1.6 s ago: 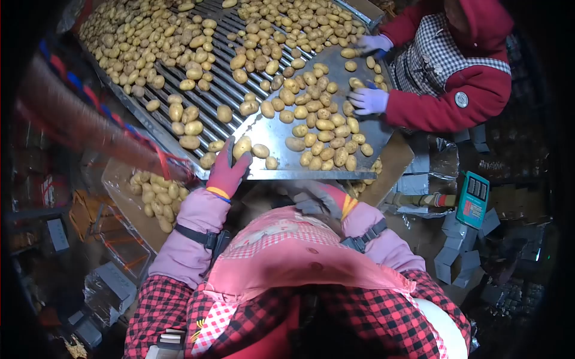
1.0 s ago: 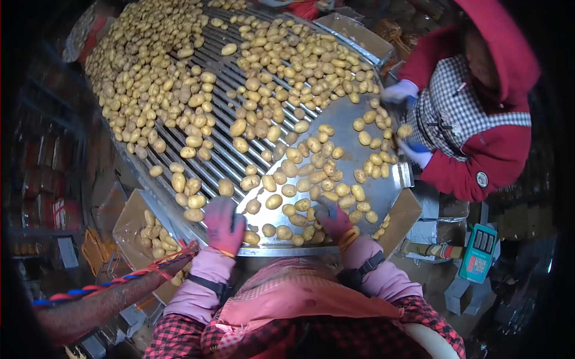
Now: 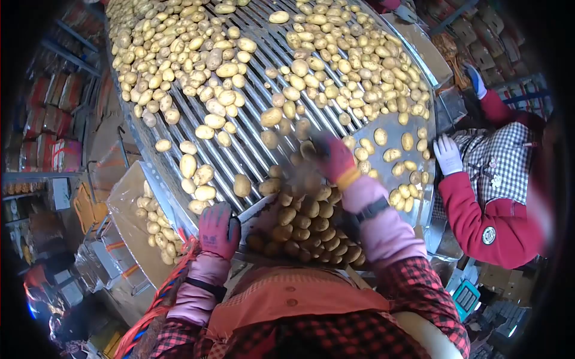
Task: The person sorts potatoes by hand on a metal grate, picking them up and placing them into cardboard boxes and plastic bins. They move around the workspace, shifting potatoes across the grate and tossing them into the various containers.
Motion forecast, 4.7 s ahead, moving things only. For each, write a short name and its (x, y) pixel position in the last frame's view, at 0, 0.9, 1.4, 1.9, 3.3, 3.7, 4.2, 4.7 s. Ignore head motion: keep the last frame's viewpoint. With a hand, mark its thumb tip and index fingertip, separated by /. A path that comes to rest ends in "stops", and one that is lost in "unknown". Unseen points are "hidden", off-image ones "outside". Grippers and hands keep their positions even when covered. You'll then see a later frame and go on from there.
handful of large potatoes: hidden hidden (251, 266) (264, 248) (288, 218) (265, 211) (271, 215) (275, 233)
left hand: (236, 224)/(228, 206) (235, 226)/(229, 212) (252, 257)/(259, 241) (263, 242)/(270, 216) (293, 207)/(303, 195) (262, 193)/(275, 189) (262, 198)/(279, 192) (262, 207)/(287, 199)
right hand: (305, 152)/(309, 135) (267, 195)/(269, 158) (284, 252)/(281, 232) (313, 108)/(324, 88) (299, 197)/(310, 177) (360, 61)/(365, 55) (363, 84)/(376, 77) (352, 135)/(346, 112)

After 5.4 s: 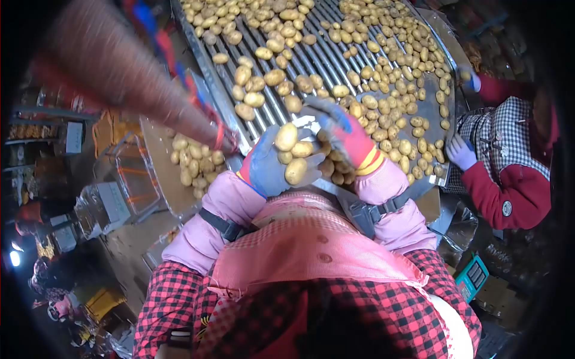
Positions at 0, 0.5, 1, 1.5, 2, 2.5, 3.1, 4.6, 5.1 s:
handful of large potatoes: (293, 153) (203, 207) hidden hidden hidden hidden hidden hidden hidden
handful of small potatoes: hidden hidden hidden hidden hidden hidden (329, 122) (325, 120) (315, 107)
left hand: (278, 123)/(318, 127) (180, 194)/(202, 187) (173, 146)/(176, 130) (264, 142)/(282, 145) (282, 146)/(296, 151) (296, 140)/(309, 149) (325, 110)/(333, 113) (325, 118)/(333, 112) (306, 87)/(322, 94)
right hand: (322, 119)/(309, 104) (307, 181)/(302, 173) (337, 214)/(334, 201) (348, 207)/(347, 195) (357, 111)/(366, 99) (365, 94)/(364, 88) (399, 88)/(405, 82) (364, 73)/(368, 67) (385, 55)/(382, 49)

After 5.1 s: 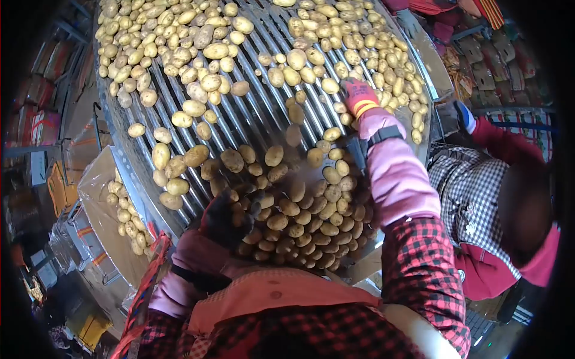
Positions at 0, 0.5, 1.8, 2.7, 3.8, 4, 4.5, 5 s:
handful of small potatoes: (239, 214) (246, 214) (215, 199) (220, 209) (221, 208) (222, 208) (218, 201) (213, 194)
left hand: (227, 188)/(249, 189) (235, 197)/(253, 191) (201, 182)/(216, 183) (204, 187)/(223, 195) (202, 189)/(208, 206) (204, 190)/(210, 207) (211, 182)/(224, 183) (196, 174)/(215, 182)
right hand: (347, 92)/(343, 82) (330, 107)/(330, 94) (221, 202)/(211, 181) (297, 79)/(283, 48) (283, 68)/(276, 51) (279, 66)/(277, 52) (217, 195)/(207, 176) (263, 75)/(246, 61)

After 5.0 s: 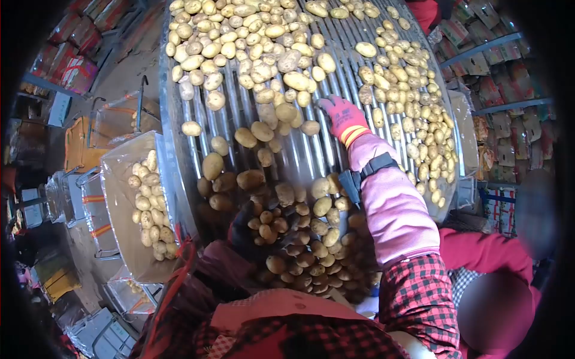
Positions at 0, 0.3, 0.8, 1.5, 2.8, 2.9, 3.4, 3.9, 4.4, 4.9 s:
handful of small potatoes: (268, 226) (265, 228) (278, 261) (225, 249) (217, 305) (215, 307) (190, 325) (124, 313) hidden hidden
round brownish potato: hidden hidden hidden hidden hidden hidden (246, 323) (95, 258) hidden hidden
left hand: (255, 202)/(273, 215) (252, 204)/(272, 216) (292, 248)/(300, 253) (235, 249)/(239, 237) (206, 286)/(222, 295) (204, 290)/(226, 294) (174, 308)/(201, 316) (114, 311)/(115, 312) (116, 300)/(119, 296) (223, 305)/(239, 299)
right hand: (333, 120)/(322, 102) (325, 136)/(330, 128) (332, 231)/(329, 218) (268, 205)/(273, 176) (222, 320)/(220, 311) (209, 332)/(213, 319) (252, 318)/(242, 303) (88, 251)/(88, 248) (211, 296)/(202, 290) (310, 338)/(303, 327)

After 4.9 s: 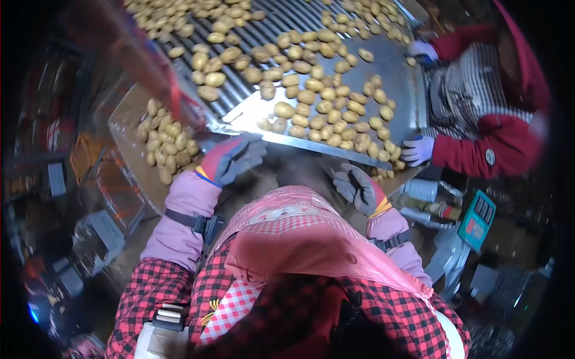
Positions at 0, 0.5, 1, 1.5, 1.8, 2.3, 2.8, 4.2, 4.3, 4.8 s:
round blemished potato: hidden hidden (269, 117) (269, 140) (240, 152) (213, 152) (140, 148) hidden hidden hidden
pale oval potato: hidden hidden hidden (298, 107) (278, 104) hidden hidden hidden hidden hidden
left hand: (238, 136)/(255, 134) (259, 111)/(270, 118) (237, 133)/(251, 135) (261, 135)/(275, 130) (248, 165)/(250, 142) (194, 164)/(207, 137) (134, 149)/(141, 138) outside outside (299, 102)/(298, 77)
right hand: (358, 172)/(344, 167) (369, 159)/(362, 151) (325, 113)/(322, 99) (291, 113)/(297, 94) (284, 94)/(273, 101) (309, 93)/(292, 101) (322, 123)/(310, 129) (335, 101)/(343, 84) (344, 125)/(350, 106) (349, 114)/(345, 97)

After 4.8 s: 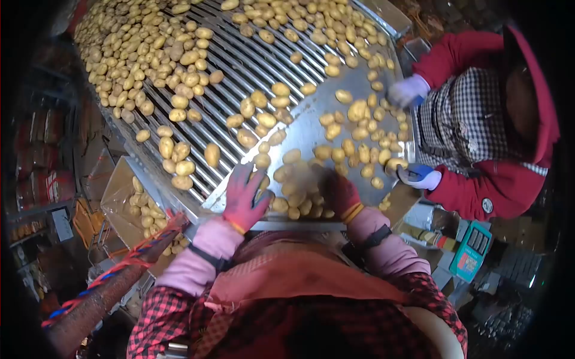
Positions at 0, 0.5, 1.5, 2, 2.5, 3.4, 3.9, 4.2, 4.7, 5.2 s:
smooth oval yellow potato: hidden (262, 169) (230, 229) (174, 270) (130, 280) hidden hidden hidden hidden hidden
long yellow potato: hidden hidden (280, 188) (215, 253) (221, 273) (124, 270) hidden hidden hidden hidden
left hand: (267, 196)/(262, 171) (242, 182)/(243, 167) (213, 223)/(234, 213) (160, 275)/(176, 264) (119, 290)/(121, 278) (134, 274)/(139, 261) (217, 169)/(206, 157) (267, 204)/(278, 194) (210, 301)/(217, 293) (268, 337)/(265, 332)
right hand: (324, 189)/(319, 171) (286, 115)/(280, 96) (297, 168)/(265, 170) (211, 241)/(202, 245) (210, 264)/(210, 267) (257, 261)/(249, 252) (308, 252)/(304, 238) (280, 209)/(278, 191) (285, 245)/(272, 232) (260, 267)/(241, 267)

